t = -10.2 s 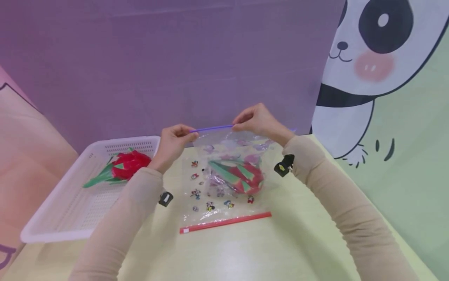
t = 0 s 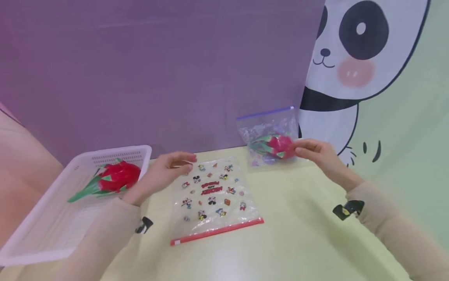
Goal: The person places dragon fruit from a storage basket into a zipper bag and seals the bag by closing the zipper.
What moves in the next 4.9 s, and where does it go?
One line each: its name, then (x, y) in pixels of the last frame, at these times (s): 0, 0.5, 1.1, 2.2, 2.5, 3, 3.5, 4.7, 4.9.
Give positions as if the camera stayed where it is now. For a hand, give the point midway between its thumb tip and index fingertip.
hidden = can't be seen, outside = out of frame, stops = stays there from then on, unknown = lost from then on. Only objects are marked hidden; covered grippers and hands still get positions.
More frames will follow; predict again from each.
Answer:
red-zipper bag with cartoon prints: (213, 198) (213, 198) (213, 198) (213, 198) (212, 195) (214, 190) (211, 189) (209, 166) (210, 165)
left hand: (197, 163) (191, 199) (185, 221) (183, 233) (183, 233) (179, 226) (187, 206) (165, 171) (166, 169)
right hand: (293, 149) (264, 178) (231, 211) (220, 231) (218, 230) (216, 218) (211, 203) (243, 149) (247, 148)

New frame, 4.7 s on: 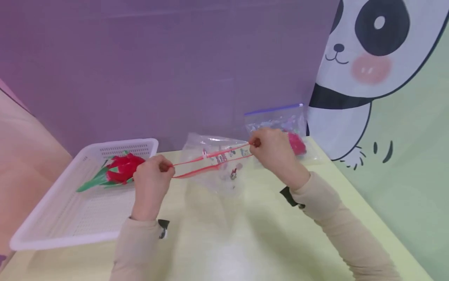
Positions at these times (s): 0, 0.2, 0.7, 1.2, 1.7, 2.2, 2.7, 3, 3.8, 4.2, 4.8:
red-zipper bag with cartoon prints: (216, 162) (218, 161) (221, 167) (222, 173) (221, 175) (223, 176) (226, 173) stops
left hand: (172, 165) (173, 164) (195, 172) (199, 179) (203, 184) (204, 186) (184, 197) (136, 182) (121, 169) (127, 171) (127, 171)
right hand: (251, 145) (255, 145) (245, 153) (241, 157) (236, 158) (237, 160) stops

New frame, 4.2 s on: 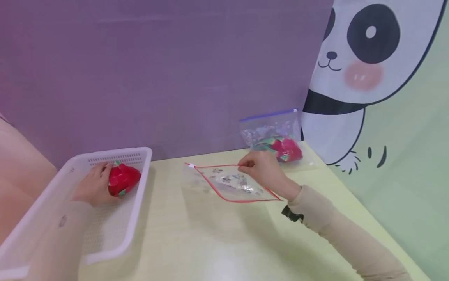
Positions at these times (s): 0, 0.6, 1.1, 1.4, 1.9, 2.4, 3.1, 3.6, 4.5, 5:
red-zipper bag with cartoon prints: (227, 182) (229, 181) (230, 179) (232, 179) (231, 178) (231, 179) (224, 179) (229, 181) (236, 191) (239, 191)
red dragon fruit with green leaves: (119, 180) (120, 180) (116, 181) (112, 177) (105, 177) (115, 180) (147, 182) (189, 188) (211, 190) (216, 194)
left hand: (117, 182) (118, 181) (115, 184) (108, 181) (99, 185) (109, 185) (144, 186) (184, 192) (208, 192) (214, 198)
right hand: (239, 168) (239, 167) (241, 166) (240, 166) (240, 165) (239, 166) (231, 165) (227, 168) (225, 166) (220, 166)

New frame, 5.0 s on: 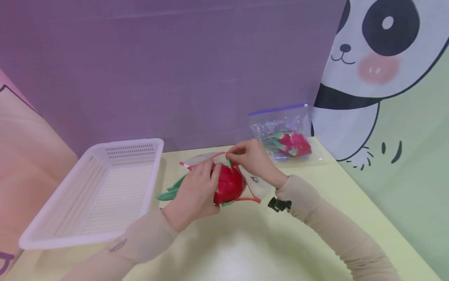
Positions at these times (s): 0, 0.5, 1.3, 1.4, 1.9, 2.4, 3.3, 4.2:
red-zipper bag with cartoon prints: (246, 181) (238, 176) (227, 181) (226, 184) (227, 183) (229, 182) (233, 167) (230, 153)
red dragon fruit with green leaves: (223, 183) (223, 175) (229, 194) (229, 195) (229, 192) (231, 190) (234, 184) (238, 173)
left hand: (220, 186) (223, 175) (235, 190) (234, 189) (209, 170) (216, 179) (212, 153) (196, 132)
right hand: (227, 156) (223, 153) (227, 146) (227, 144) (232, 140) (236, 138) (254, 168) (268, 134)

